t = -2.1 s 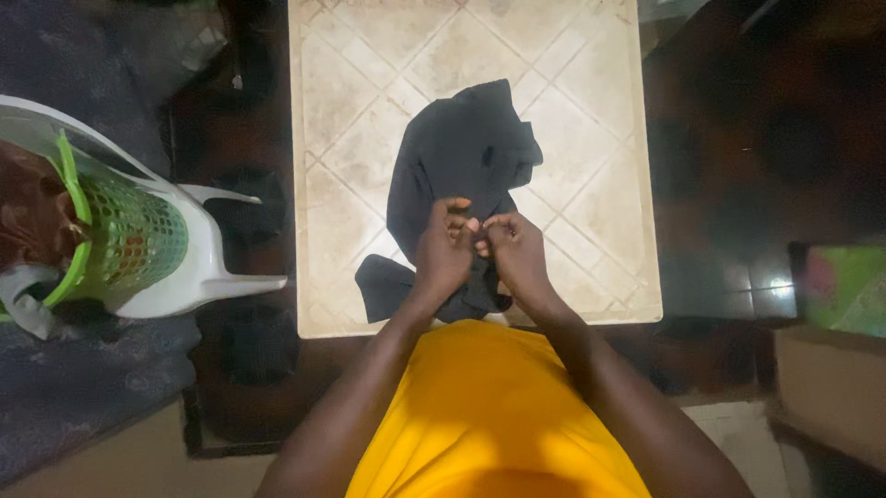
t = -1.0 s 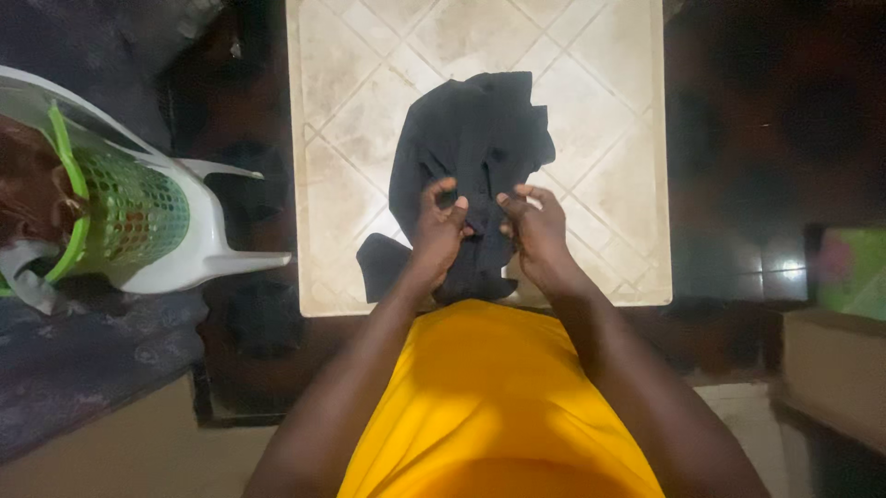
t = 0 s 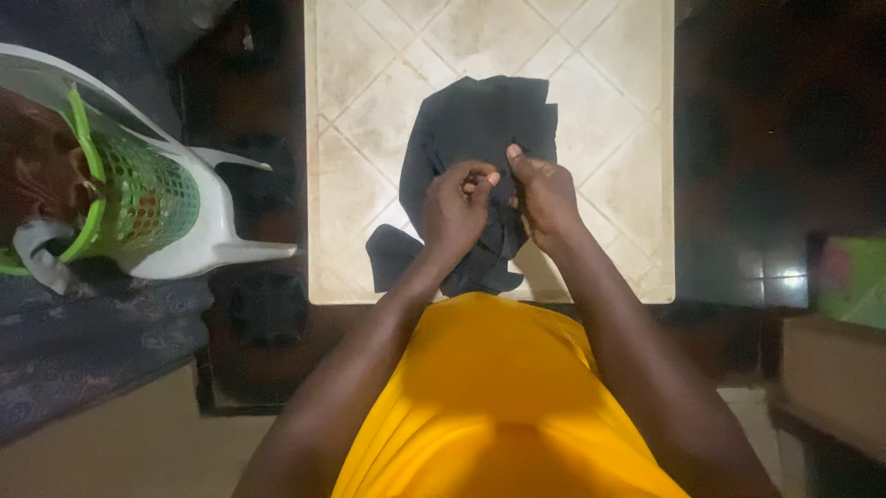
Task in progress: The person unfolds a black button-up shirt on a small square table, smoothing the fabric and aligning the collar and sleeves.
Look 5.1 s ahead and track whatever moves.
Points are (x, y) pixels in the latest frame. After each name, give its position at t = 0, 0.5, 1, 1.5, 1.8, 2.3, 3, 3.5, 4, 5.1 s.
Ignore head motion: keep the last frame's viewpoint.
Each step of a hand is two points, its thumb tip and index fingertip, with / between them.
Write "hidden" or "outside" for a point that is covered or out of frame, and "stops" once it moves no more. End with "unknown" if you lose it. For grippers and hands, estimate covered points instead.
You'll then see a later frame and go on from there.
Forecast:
black button-up shirt: (482, 163) (487, 163) (482, 159) (481, 162) (491, 163) (492, 187) (492, 187) (495, 185) (494, 191) (493, 184)
left hand: (494, 177)/(490, 171) (486, 177)/(488, 168) (486, 177)/(484, 174) (490, 184)/(486, 181) (484, 184)/(478, 181) (484, 113)/(477, 110) (487, 153)/(482, 152) (489, 154)/(482, 159) (492, 159)/(486, 159) (492, 162)/(488, 167)
right hand: (508, 155)/(511, 174) (500, 177)/(502, 169) (501, 183)/(505, 161) (514, 180)/(520, 173) (526, 168)/(531, 169) (541, 92)/(543, 102) (498, 156)/(500, 154) (498, 159)/(502, 157) (512, 169)/(507, 160) (501, 171)/(506, 167)

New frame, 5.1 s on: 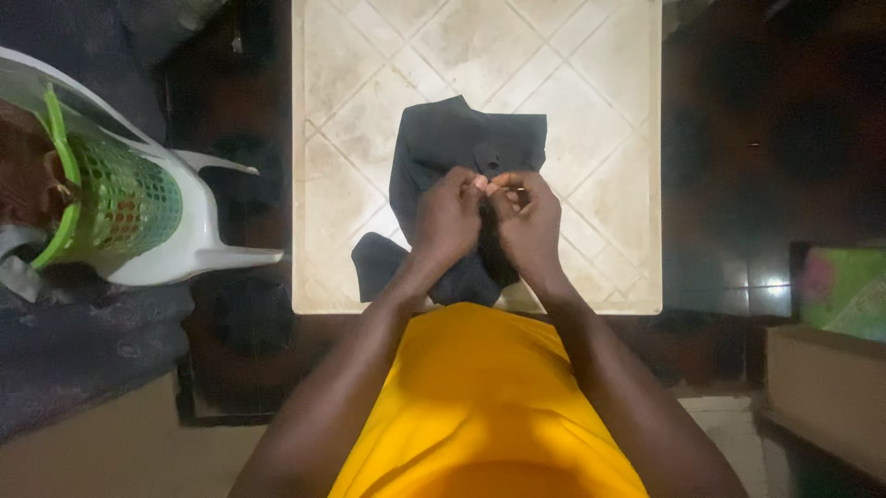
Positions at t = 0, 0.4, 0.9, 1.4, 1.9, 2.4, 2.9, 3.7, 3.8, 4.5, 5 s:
left hand: (483, 180)/(480, 183) (486, 181)/(484, 184) (480, 193)/(479, 196) (479, 225)/(476, 231) (478, 234)/(473, 230) (493, 188)/(486, 183) (479, 186)/(476, 184) (489, 199)/(483, 197) (489, 196)/(483, 194) (499, 185)/(491, 183) (485, 174)/(484, 169)
right hand: (493, 188)/(497, 184) (502, 187)/(502, 184) (510, 187)/(497, 197) (507, 195)/(498, 192) (513, 186)/(548, 171) (518, 191)/(537, 169) (499, 204)/(483, 218) (522, 188)/(539, 173) (512, 189)/(519, 180) (511, 180)/(511, 181) (523, 179)/(528, 177)

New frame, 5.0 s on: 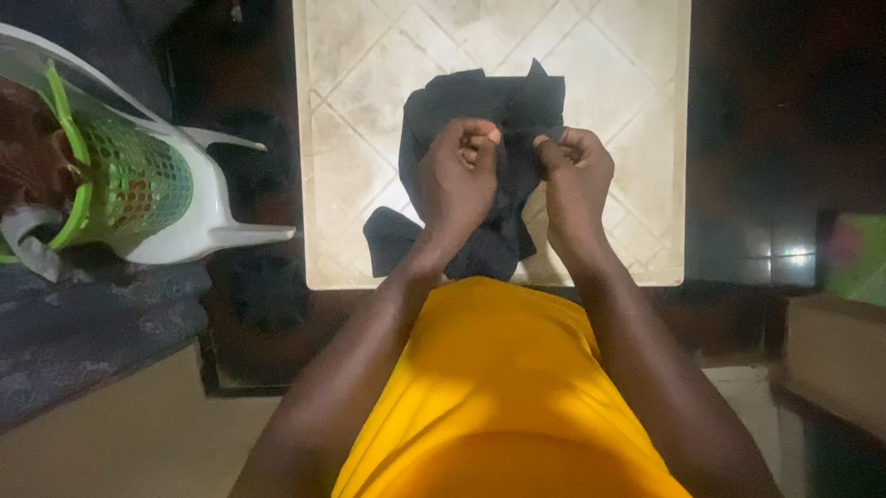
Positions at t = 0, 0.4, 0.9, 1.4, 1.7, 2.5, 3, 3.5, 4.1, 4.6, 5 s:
black button-up shirt: (505, 173) (507, 176) (505, 175) (501, 175) (502, 176) (483, 154) (506, 177) (506, 170) (500, 178) stops
left hand: (494, 138)/(493, 132) (503, 140)/(506, 131) (503, 146)/(502, 142) (499, 141)/(499, 141) (501, 149)/(503, 154) (525, 187)/(515, 187) (509, 148)/(500, 141) (508, 136)/(497, 137) (501, 142)/(498, 146) stops
right hand: (534, 142)/(540, 140) (516, 145)/(515, 144) (520, 157)/(516, 150) (508, 151)/(518, 146) (521, 161)/(523, 152) (535, 162)/(539, 153) (513, 156)/(514, 147) (520, 143)/(532, 137) (510, 161)/(511, 141) (506, 159)/(511, 139) (509, 153)/(512, 141)

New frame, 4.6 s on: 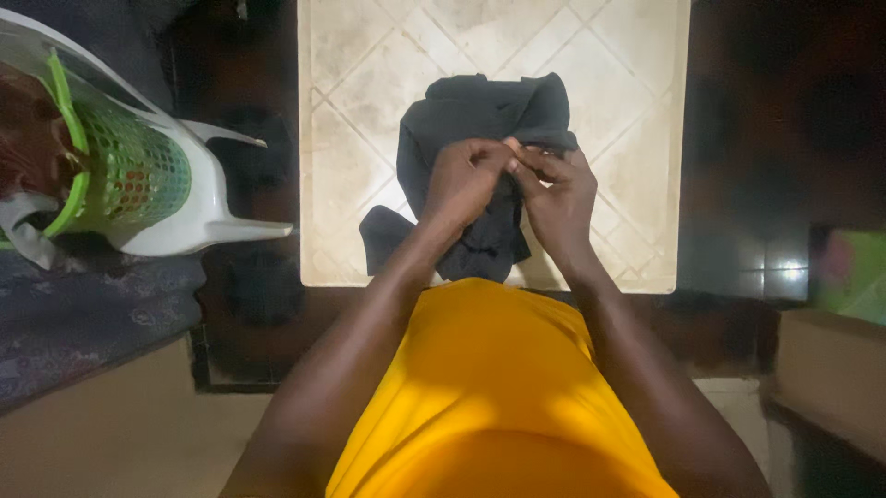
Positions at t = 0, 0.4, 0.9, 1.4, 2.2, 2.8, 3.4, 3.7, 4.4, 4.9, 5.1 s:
left hand: (508, 152)/(508, 161) (503, 152)/(504, 157) (500, 164)/(502, 164) (498, 163)/(493, 165) (494, 182)/(495, 178) (469, 190)/(468, 180) (487, 153)/(481, 133) (481, 144)/(484, 146) (476, 157)/(478, 167) (472, 160)/(463, 146) (502, 159)/(488, 153)
right hand: (510, 165)/(516, 145) (514, 159)/(517, 148) (513, 171)/(518, 161) (509, 169)/(513, 163) (578, 158)/(548, 156) (554, 142)/(543, 149) (512, 138)/(514, 154) (545, 125)/(528, 143) (589, 114)/(560, 119) (562, 143)/(549, 115) (545, 167)/(542, 103)

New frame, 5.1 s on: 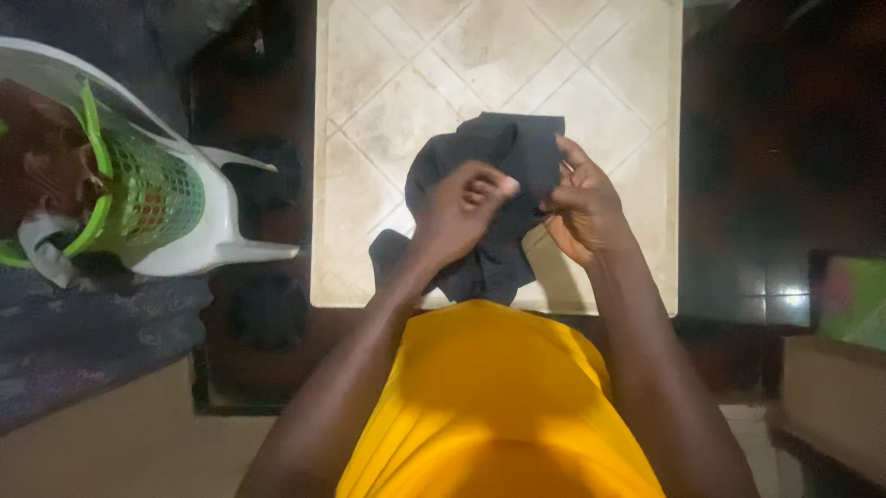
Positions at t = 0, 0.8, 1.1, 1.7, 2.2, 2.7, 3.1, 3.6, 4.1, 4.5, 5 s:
black button-up shirt: (509, 208) (507, 195) (501, 193) (492, 199) (482, 200) (482, 197) (482, 188) (481, 197) (478, 203) (475, 197) (464, 189)
left hand: (507, 187)/(494, 181) (517, 226)/(497, 189) (527, 200)/(497, 171) (460, 155)/(511, 174) (447, 164)/(471, 173) (443, 160)/(479, 159) (447, 167)/(474, 170) (479, 183)/(464, 192) (473, 175)/(470, 205) (451, 156)/(458, 195) (435, 138)/(435, 142)
right hand: (548, 195)/(546, 135) (539, 178)/(553, 120) (525, 190)/(539, 141) (504, 209)/(501, 188) (508, 223)/(503, 204) (501, 226)/(509, 205) (503, 215)/(514, 181) (529, 192)/(536, 162) (491, 221)/(489, 184) (490, 204)/(485, 185) (490, 214)/(498, 196)

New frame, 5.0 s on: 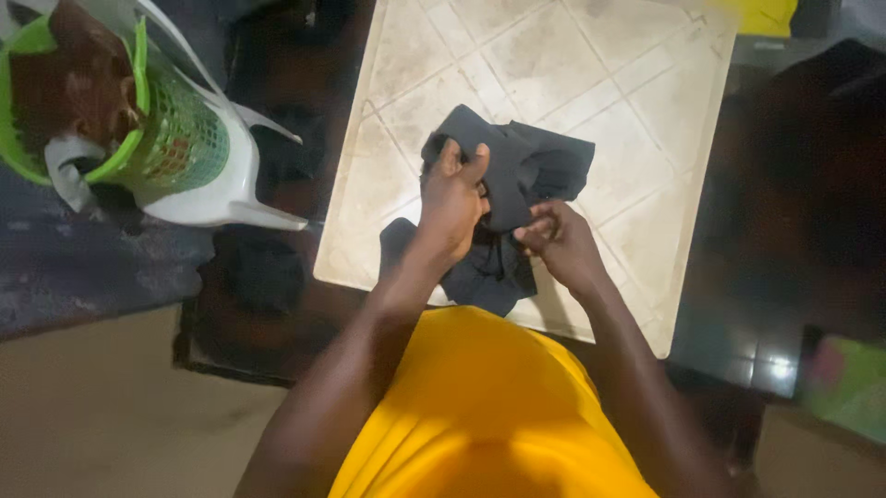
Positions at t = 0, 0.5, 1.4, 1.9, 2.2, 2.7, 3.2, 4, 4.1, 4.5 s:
black button-up shirt: (501, 201) (507, 214) (501, 218) (502, 220) (506, 224) (504, 229) (489, 202) (452, 223) (456, 222) (480, 271)
left hand: (488, 146)/(485, 149) (510, 188)/(519, 204) (464, 263)/(472, 212) (455, 222)/(465, 194) (444, 178)/(452, 168) (428, 157)/(421, 157) (414, 141)/(417, 138) (307, 97)/(298, 93) (307, 110)/(301, 106) (328, 250)/(329, 253)
right hand: (519, 231)/(529, 215) (523, 224)/(540, 200) (559, 255)/(568, 231) (575, 260)/(576, 238) (613, 261)/(609, 253) (616, 263)/(604, 251) (563, 246)/(562, 234) (590, 297)/(616, 287) (611, 307)/(622, 298) (684, 418)/(705, 427)

